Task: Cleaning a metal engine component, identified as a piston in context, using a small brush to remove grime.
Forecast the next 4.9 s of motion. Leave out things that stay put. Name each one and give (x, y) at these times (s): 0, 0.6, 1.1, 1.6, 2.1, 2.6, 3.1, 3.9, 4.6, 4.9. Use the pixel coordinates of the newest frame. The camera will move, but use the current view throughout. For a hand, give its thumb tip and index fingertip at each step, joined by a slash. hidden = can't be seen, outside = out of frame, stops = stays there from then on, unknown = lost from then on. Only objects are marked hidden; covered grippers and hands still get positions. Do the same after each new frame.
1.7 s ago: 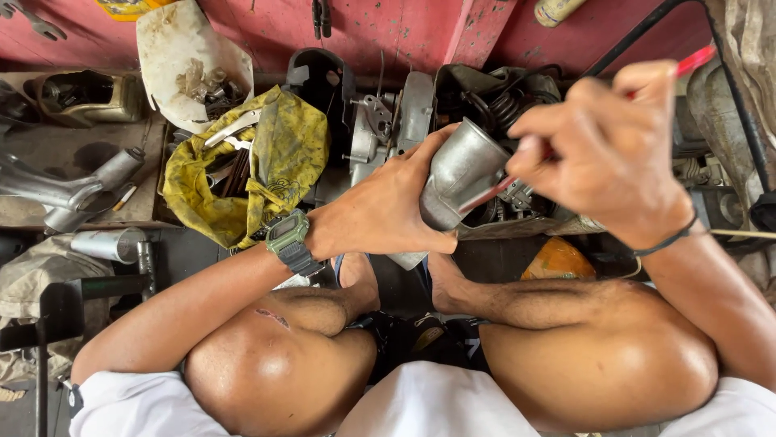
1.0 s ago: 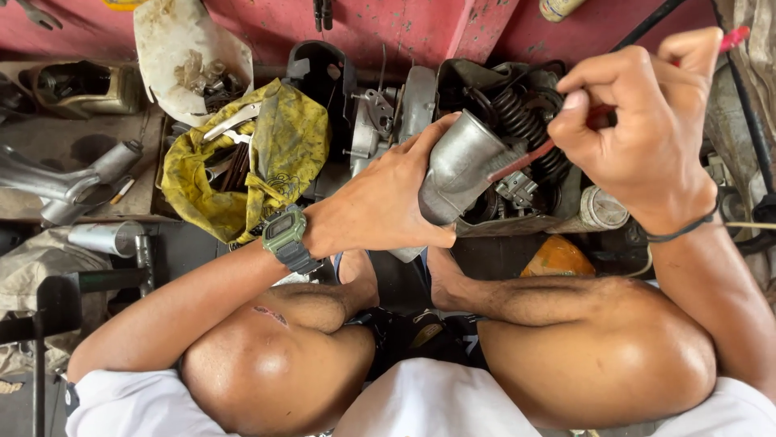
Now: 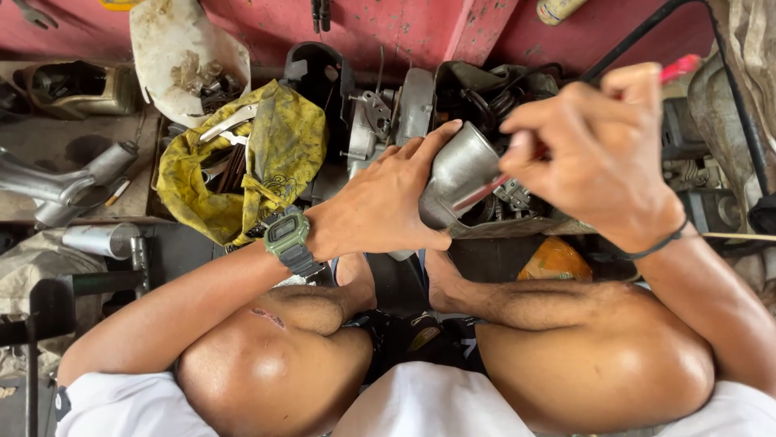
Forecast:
silver metal engine housing: (453, 185) (451, 179) (445, 176) (444, 170) (429, 156) (426, 154) (424, 154) (429, 162) (431, 159) (434, 158)
red-handled toothbrush: (552, 143) (547, 147) (568, 125) (564, 125) (535, 133) (516, 152) (501, 165) (508, 166) (527, 136) (521, 139)
left hand: (439, 239)/(455, 120) (433, 231)/(450, 113) (431, 227)/(441, 111) (429, 223)/(434, 104) (445, 203)/(429, 98) (442, 201)/(425, 102) (439, 203)/(429, 106) (435, 212)/(436, 113) (437, 210)/(436, 106) (436, 207)/(428, 90)
right hand: (529, 118)/(517, 123) (529, 114)/(512, 118) (552, 93)/(543, 90) (546, 87)/(535, 88) (519, 137)/(526, 114) (515, 163)/(493, 146) (501, 179)/(478, 165) (501, 177)/(489, 173) (530, 141)/(512, 123) (527, 154)/(500, 125)

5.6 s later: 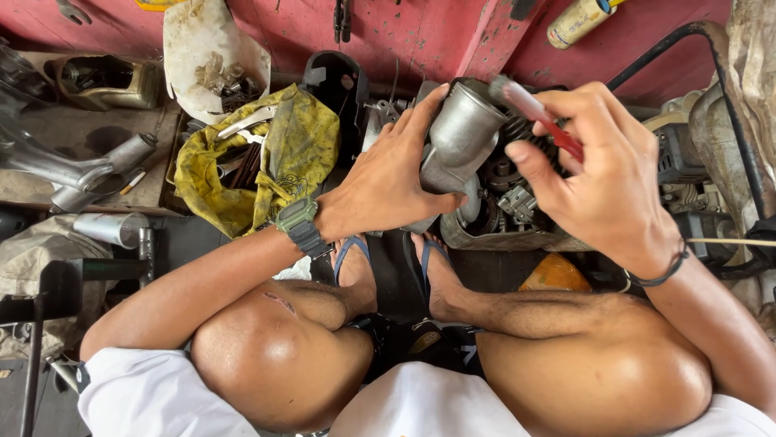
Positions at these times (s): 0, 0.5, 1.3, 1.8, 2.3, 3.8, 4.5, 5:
silver metal engine housing: (456, 146) (466, 161) (478, 161) (456, 186) (438, 201) (421, 195) stops
red-handled toothbrush: (549, 126) (542, 106) (646, 80) (616, 85) (590, 107) (513, 187) (535, 158) (525, 167)
left hand: (452, 203)/(445, 86) (464, 217)/(455, 94) (460, 205)/(458, 121) (409, 141)/(458, 158) (406, 131)/(448, 153) (389, 125)/(429, 144) (389, 123)/(445, 143) (393, 127)/(435, 139)
right hand: (510, 142)/(536, 102) (498, 129)/(515, 137) (573, 112)/(569, 115) (561, 124)/(549, 126) (594, 111)/(543, 90) (520, 197)/(496, 176) (536, 163)/(522, 145) (523, 171)/(508, 154)

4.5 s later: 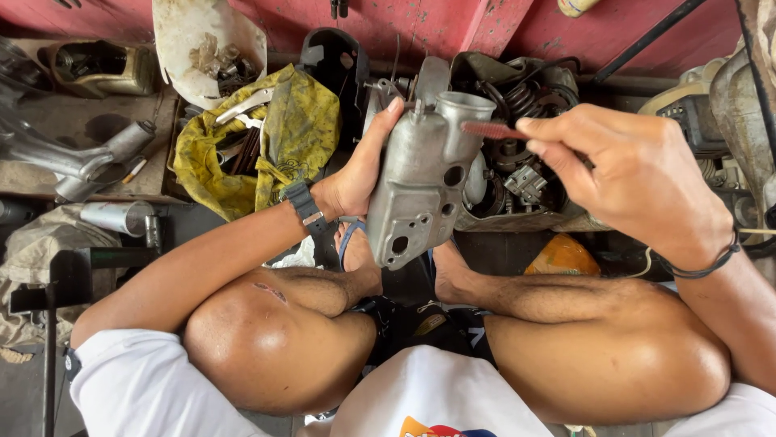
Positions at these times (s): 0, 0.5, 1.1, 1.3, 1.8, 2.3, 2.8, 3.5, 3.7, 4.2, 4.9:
silver metal engine housing: (423, 177) (425, 181) (430, 182) (430, 177) (430, 137) (441, 131) (416, 95) (414, 87) (434, 108) (425, 93) (421, 85)
red-handled toothbrush: (541, 138) (530, 148) (510, 161) (520, 148) (508, 125) (496, 126) (500, 130) (495, 135) (503, 124) (504, 129) (514, 140)
left hand: (390, 105)/(448, 126) (393, 110)/(439, 122) (409, 111)/(468, 135) (402, 113)/(436, 120) (396, 97)/(437, 100) (422, 124)/(438, 78) (390, 102)/(396, 38) (386, 92)/(391, 35) (423, 119)/(428, 55) (413, 112)/(411, 39) (412, 130)/(402, 28)
right hand: (542, 144)/(528, 125) (529, 152)/(513, 134) (511, 173)/(493, 153) (519, 158)/(504, 142) (508, 141)/(506, 118) (496, 144)/(497, 124) (499, 150)/(503, 134) (500, 155)/(495, 140) (501, 145)/(504, 129) (506, 149)/(507, 130) (513, 153)/(516, 136)

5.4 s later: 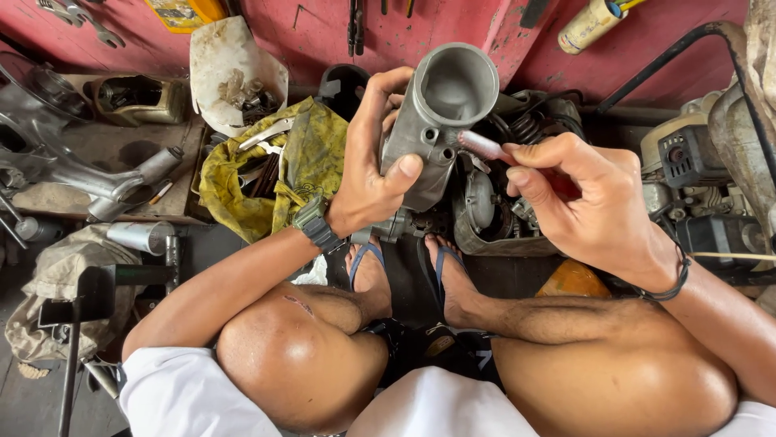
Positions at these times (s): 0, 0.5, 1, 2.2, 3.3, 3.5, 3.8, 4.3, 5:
silver metal engine housing: (434, 126) (434, 154) (440, 171) (439, 162) (436, 155) (439, 151) (457, 156) (466, 154) (462, 146)
red-handled toothbrush: (515, 163) (513, 184) (519, 184) (493, 189) (491, 194) (504, 192) (525, 184) (541, 164) (548, 158)
left hand: (421, 159)/(418, 79) (398, 148)/(446, 102) (404, 141)/(459, 126) (413, 119)/(455, 121) (409, 120)/(443, 117) (409, 121)/(447, 108) (423, 147)/(466, 110) (431, 169)/(465, 107) (417, 167)/(454, 95)
right hand: (513, 174)/(519, 160) (517, 182)/(506, 176) (531, 174)/(520, 175) (501, 186)/(485, 181) (502, 198)/(483, 183) (511, 194)/(505, 194) (528, 187)/(519, 184) (529, 172)/(518, 163) (534, 157)/(544, 158)

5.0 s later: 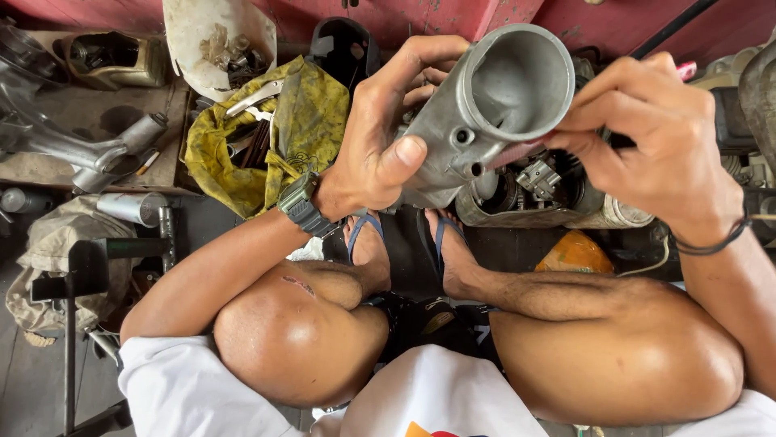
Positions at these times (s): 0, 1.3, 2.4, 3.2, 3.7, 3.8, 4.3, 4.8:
silver metal engine housing: (478, 119) (472, 117) (480, 140) (459, 139) (454, 122) (450, 126) (447, 129) (444, 127)
red-handled toothbrush: (570, 129) (574, 134) (557, 146) (557, 142) (546, 129) (547, 140) (537, 128) (536, 140)
left hand: (426, 146)/(468, 56) (436, 167)/(460, 42) (428, 185)/(472, 65) (404, 164)/(463, 66) (394, 143)/(454, 51) (389, 139)/(455, 58) (401, 117)/(465, 67) (396, 100)/(460, 70)
right hand: (553, 127)/(566, 129) (539, 135)/(540, 146) (519, 158)/(514, 153) (564, 142)/(537, 162) (540, 131)/(531, 136) (542, 139)/(525, 145) (525, 133)/(523, 132) (522, 143)/(513, 148)

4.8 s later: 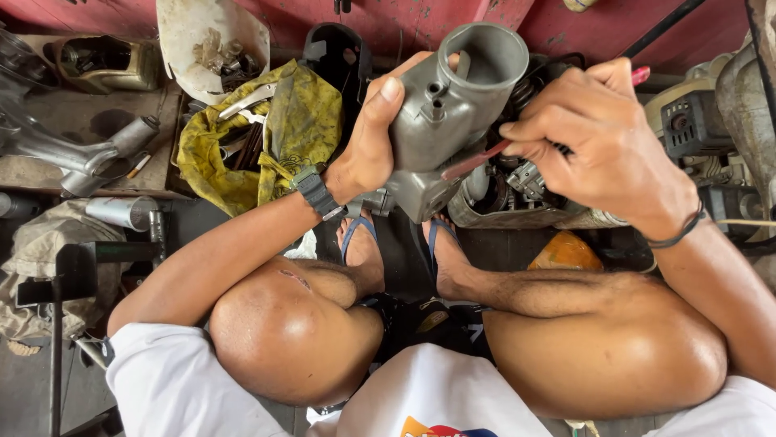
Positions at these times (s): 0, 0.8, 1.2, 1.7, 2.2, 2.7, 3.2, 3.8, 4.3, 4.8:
silver metal engine housing: (444, 119) (443, 124) (445, 124) (440, 112) (434, 100) (437, 97) (430, 94) (420, 90) (420, 88) (430, 95)
red-handled toothbrush: (531, 134) (545, 132) (535, 135) (551, 137) (547, 124) (513, 147) (542, 134) (520, 141) (543, 107) (513, 146)
left hand: (399, 90)/(459, 65) (383, 73)/(447, 71) (389, 74)/(451, 78) (379, 66)/(438, 76) (350, 53)/(411, 53) (359, 51)/(419, 58) (351, 60)/(416, 44) (335, 71)/(412, 26) (334, 62)/(410, 24) (346, 63)/(404, 65)
right hand: (518, 137)/(509, 141) (527, 131)/(523, 138) (529, 133)/(513, 138) (525, 139)/(526, 141) (533, 120)/(528, 125) (506, 148)/(491, 154) (536, 128)/(523, 133) (507, 137)/(513, 132) (518, 105)/(535, 106) (504, 146)/(493, 148)

